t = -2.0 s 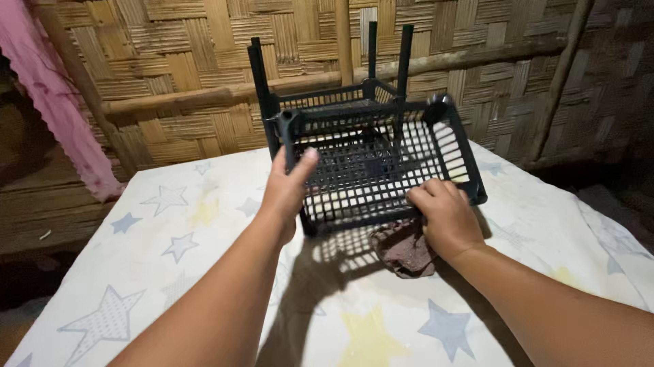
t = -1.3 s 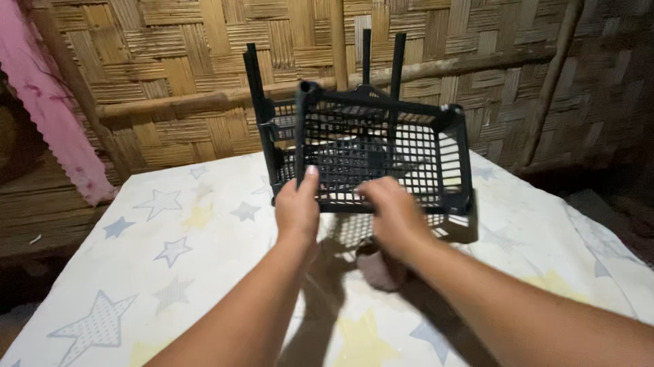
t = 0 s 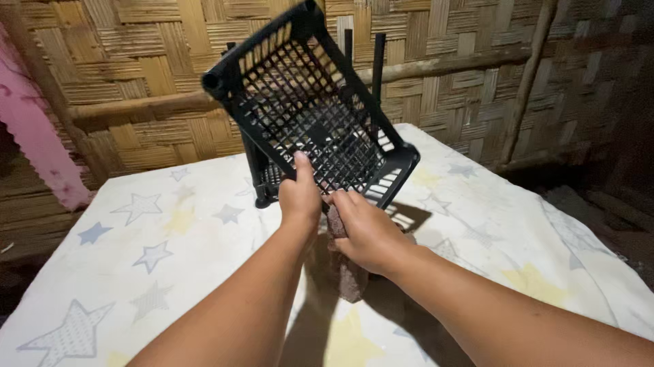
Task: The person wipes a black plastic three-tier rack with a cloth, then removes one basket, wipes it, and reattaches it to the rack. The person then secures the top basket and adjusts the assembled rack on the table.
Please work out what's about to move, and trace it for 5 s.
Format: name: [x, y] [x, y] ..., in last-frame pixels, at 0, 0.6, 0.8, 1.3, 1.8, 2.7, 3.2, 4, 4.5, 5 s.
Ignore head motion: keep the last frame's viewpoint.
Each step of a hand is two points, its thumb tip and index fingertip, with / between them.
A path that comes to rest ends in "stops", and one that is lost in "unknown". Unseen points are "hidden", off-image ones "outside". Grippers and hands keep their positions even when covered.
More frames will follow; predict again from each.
black plastic basket: [315, 117] [299, 118] [304, 124] [330, 132] [321, 134] [348, 118] [359, 135] [360, 171] [383, 190] [389, 182]
mauve-brown cloth: [347, 260] [362, 267] [375, 246] [368, 261] [364, 269] [390, 247] [388, 248] [396, 222] [413, 253] [411, 260]
left hand: [300, 152]/[319, 179] [285, 144]/[286, 161] [285, 145]/[290, 159] [304, 146]/[308, 165] [293, 143]/[302, 160] [287, 146]/[305, 161] [292, 146]/[302, 166] [289, 149]/[304, 168] [308, 162]/[328, 186] [305, 159]/[325, 177]
right hand: [334, 243]/[331, 201] [372, 239]/[372, 219] [388, 206]/[394, 180] [379, 233]/[356, 205] [366, 236]/[350, 209] [326, 223]/[317, 192] [319, 241]/[313, 198] [402, 156]/[419, 141] [383, 179]/[371, 160] [390, 168]/[363, 158]

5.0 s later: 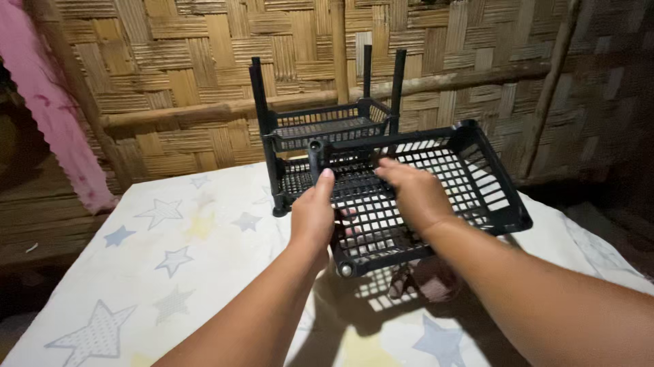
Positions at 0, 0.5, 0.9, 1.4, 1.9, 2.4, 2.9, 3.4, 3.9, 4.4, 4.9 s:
black plastic basket: [409, 199] [404, 202] [397, 193] [386, 184] [380, 189] [373, 200] [366, 205] [368, 220] [358, 218] stops
mauve-brown cloth: [429, 277] [472, 228] [442, 267] [435, 229] [450, 215] [442, 246] [421, 191] [404, 233] [408, 240] [404, 236] [402, 239]
left hand: [327, 174]/[345, 191] [320, 176]/[339, 192] [310, 171]/[334, 186] [304, 162]/[325, 181] [296, 163]/[298, 167] [319, 157]/[323, 164] [278, 117]/[299, 158] [269, 151]/[296, 182] [272, 160]/[281, 180] [375, 198]/[330, 161] [372, 218]/[334, 171]
right hand: [409, 184]/[382, 174] [406, 199]/[393, 192] [449, 175]/[434, 164] [352, 236]/[335, 232] [397, 233]/[369, 221] [395, 208]/[381, 181] [345, 178]/[333, 160] [404, 164]/[403, 157] [398, 158]/[400, 152] [396, 162]/[391, 154] [401, 165]/[400, 156]

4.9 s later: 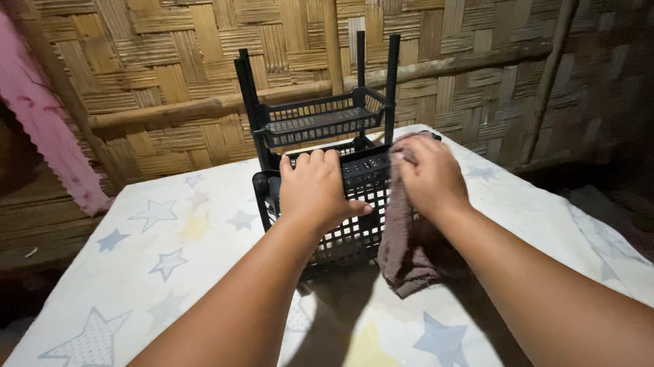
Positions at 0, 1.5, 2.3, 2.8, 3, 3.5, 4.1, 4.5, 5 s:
black plastic basket: [353, 214] [318, 171] [318, 174] [329, 162] [355, 147] [326, 161] [324, 181] [329, 192] [335, 197]
mauve-brown cloth: [402, 234] [384, 206] [401, 199] [396, 199] [415, 209] [357, 199] [359, 192] [350, 220] [339, 220]
left hand: [370, 214]/[328, 165] [321, 133]/[279, 75] [297, 139]/[256, 92] [315, 139]/[259, 92] [341, 155]/[301, 85] [322, 165]/[288, 119] [303, 188]/[269, 159] [303, 203]/[268, 174] [309, 220]/[259, 150]
right hand: [399, 157]/[398, 147] [366, 85]/[355, 76] [396, 48]/[387, 41] [373, 41]/[368, 38] [368, 45]/[345, 39] [337, 136]/[327, 107] [298, 150]/[284, 132] [304, 152]/[300, 145] [320, 179]/[316, 169]

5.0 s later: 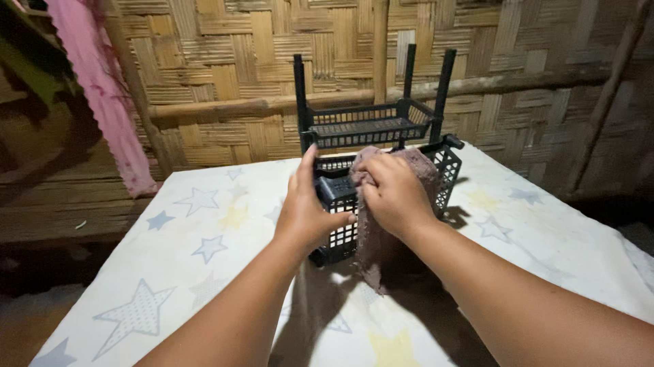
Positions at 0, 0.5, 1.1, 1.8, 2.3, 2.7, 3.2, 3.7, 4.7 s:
black plastic basket: [378, 202] [374, 203] [375, 201] [371, 209] [365, 206] [356, 204] [360, 205] [361, 208] [361, 197]
mauve-brown cloth: [380, 224] [380, 228] [373, 243] [414, 247] [420, 242] [394, 240] [412, 232] [439, 252] [444, 227]
left hand: [351, 221]/[311, 151] [350, 214]/[335, 169] [349, 216]/[334, 171] [336, 212]/[327, 172] [363, 210]/[344, 156] [359, 206]/[340, 159] [356, 208]/[337, 162] [353, 216]/[338, 166] [406, 186]/[384, 144]
right hand: [365, 184]/[361, 174] [375, 180]/[368, 168] [358, 195]/[344, 180] [428, 172]/[409, 161] [412, 163]/[415, 152] [363, 179]/[361, 166] [409, 162]/[408, 158] [428, 154]/[431, 143] [463, 135]/[464, 128]

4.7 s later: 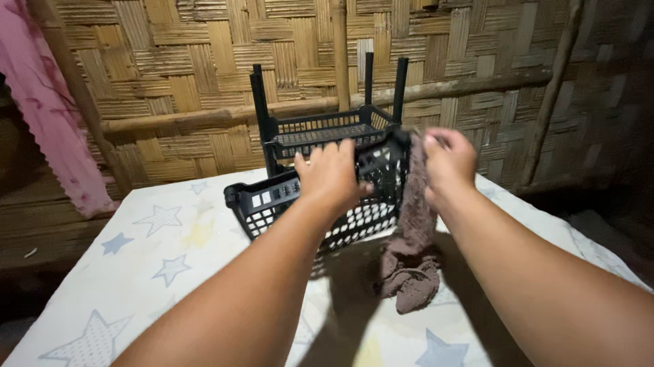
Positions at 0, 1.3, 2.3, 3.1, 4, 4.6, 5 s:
black plastic basket: [329, 204] [333, 184] [331, 183] [329, 187] [351, 162] [374, 207] [363, 211]
mauve-brown cloth: [413, 229] [367, 206] [379, 209] [393, 218] [418, 203] [388, 263] [395, 259]
left hand: [373, 191]/[349, 150] [325, 151]/[275, 92] [335, 173]/[313, 87] [334, 177]/[311, 96] [351, 151]/[302, 102] [336, 212]/[298, 165] [333, 210]/[300, 170]
right hand: [426, 138]/[426, 131] [332, 101]/[333, 99] [414, 90]/[407, 94] [373, 90]/[368, 98] [417, 96]/[434, 93] [330, 187]/[313, 175] [400, 174]/[380, 162]

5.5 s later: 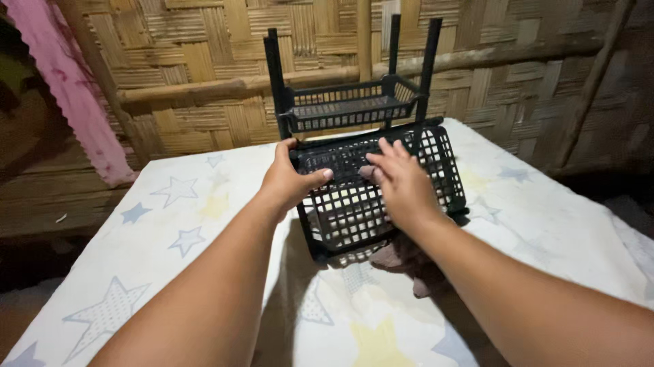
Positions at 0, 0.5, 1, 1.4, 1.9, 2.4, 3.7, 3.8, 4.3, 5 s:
black plastic basket: [378, 191] [369, 187] [366, 185] [369, 181] [370, 183] [378, 184] [381, 176] [383, 178] stops
mauve-brown cloth: [409, 257] [408, 237] [423, 240] [417, 239] [416, 245] [409, 252] [425, 231] [431, 233] [405, 249] [432, 243]
left hand: [333, 179]/[295, 138] [333, 194]/[291, 137] [333, 194]/[299, 145] [330, 193]/[297, 144] [329, 194]/[305, 147] [339, 200]/[313, 144] [336, 223]/[311, 145] [337, 225]/[312, 145] [340, 229]/[313, 149] [331, 239]/[312, 148]
right hand: [376, 171]/[366, 157] [412, 146]/[404, 134] [440, 153]/[425, 139] [442, 180]/[429, 173] [439, 191]/[427, 185] [415, 200]/[408, 192] [353, 224]/[332, 209] [360, 220]/[337, 209] [376, 225]/[367, 211] [342, 227]/[325, 212]

